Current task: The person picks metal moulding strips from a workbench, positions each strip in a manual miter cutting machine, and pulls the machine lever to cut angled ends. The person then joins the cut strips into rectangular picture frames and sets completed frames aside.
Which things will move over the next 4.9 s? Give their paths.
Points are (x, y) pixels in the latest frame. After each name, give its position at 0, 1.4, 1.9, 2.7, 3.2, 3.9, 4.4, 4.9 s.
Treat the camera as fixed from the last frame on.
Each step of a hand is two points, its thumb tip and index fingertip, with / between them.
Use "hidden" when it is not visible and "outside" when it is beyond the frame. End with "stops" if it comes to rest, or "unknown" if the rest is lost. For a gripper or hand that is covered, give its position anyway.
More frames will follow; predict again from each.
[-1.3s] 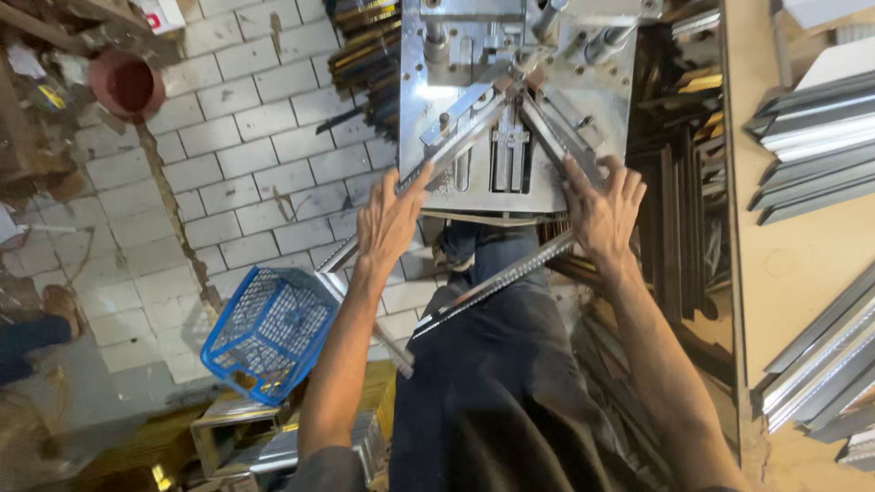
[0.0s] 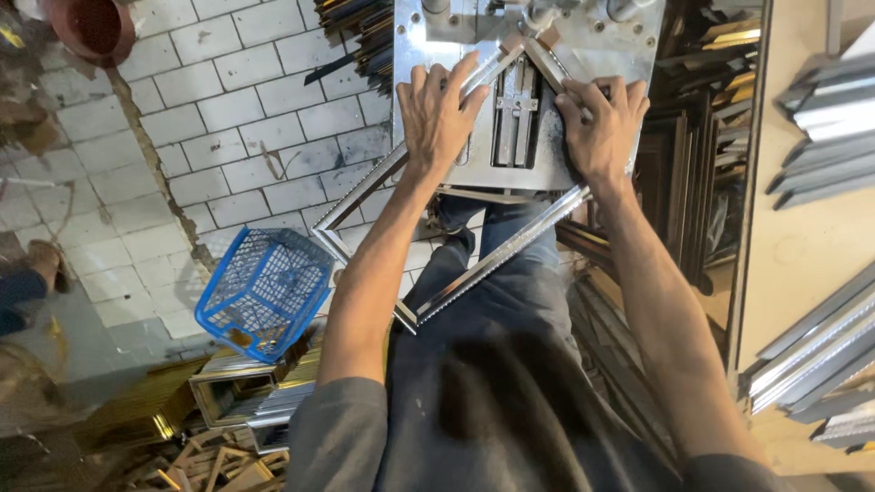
silver rectangular picture frame: (465, 189) (407, 204) (329, 256) (465, 184) (461, 191) (431, 212) outside outside
left hand: (491, 83)/(478, 48) (313, 328)/(324, 330) (289, 103)/(310, 91) (485, 92)/(481, 66) (481, 103)/(480, 79) (379, 175)/(339, 192) (411, 95)/(388, 77) (428, 139)/(424, 121)
right hand: (553, 94)/(561, 78) (563, 119)/(568, 82) (575, 96)/(558, 77) (563, 103)/(566, 74) (560, 109)/(566, 87) (521, 262)/(523, 238) (869, 267)/outside outside

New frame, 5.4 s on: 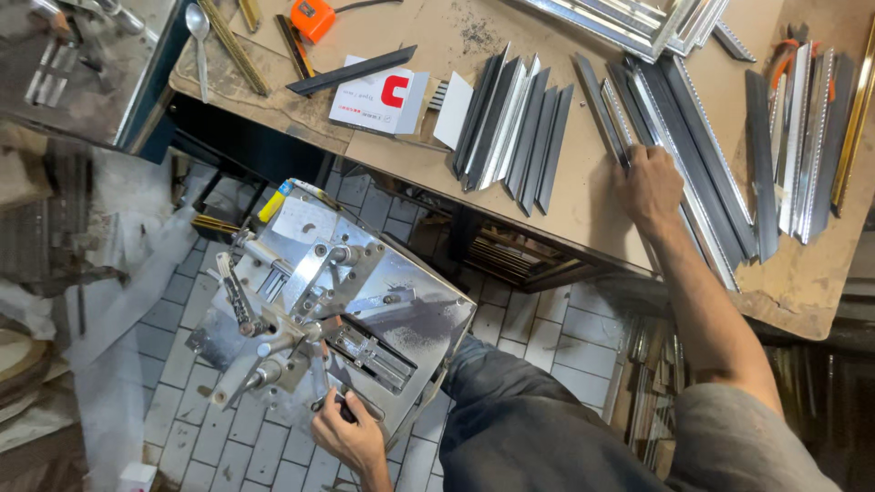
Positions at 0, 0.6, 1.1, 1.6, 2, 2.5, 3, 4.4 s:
long silver moulding strip: (610, 137) (634, 173) (624, 164) (572, 183) (415, 339) (450, 324) (418, 318) (573, 88)
short silver moulding strip: (618, 116) (596, 103) (623, 110) (559, 120) (401, 319) (348, 368) (328, 369) hidden
left hand: (349, 393)/(333, 391) (349, 386)/(332, 381) (349, 385)/(334, 379) (342, 392)/(326, 388) (427, 335)/(428, 312) (363, 390)/(341, 380) (346, 368)/(327, 362) (352, 399)/(345, 391)
right hand: (617, 166)/(636, 152) (607, 155)/(616, 148) (615, 133)/(632, 126) (549, 157)/(559, 140) (467, 345)/(454, 330) (450, 327)/(424, 319) (378, 322)/(364, 312) (596, 159)/(596, 125)

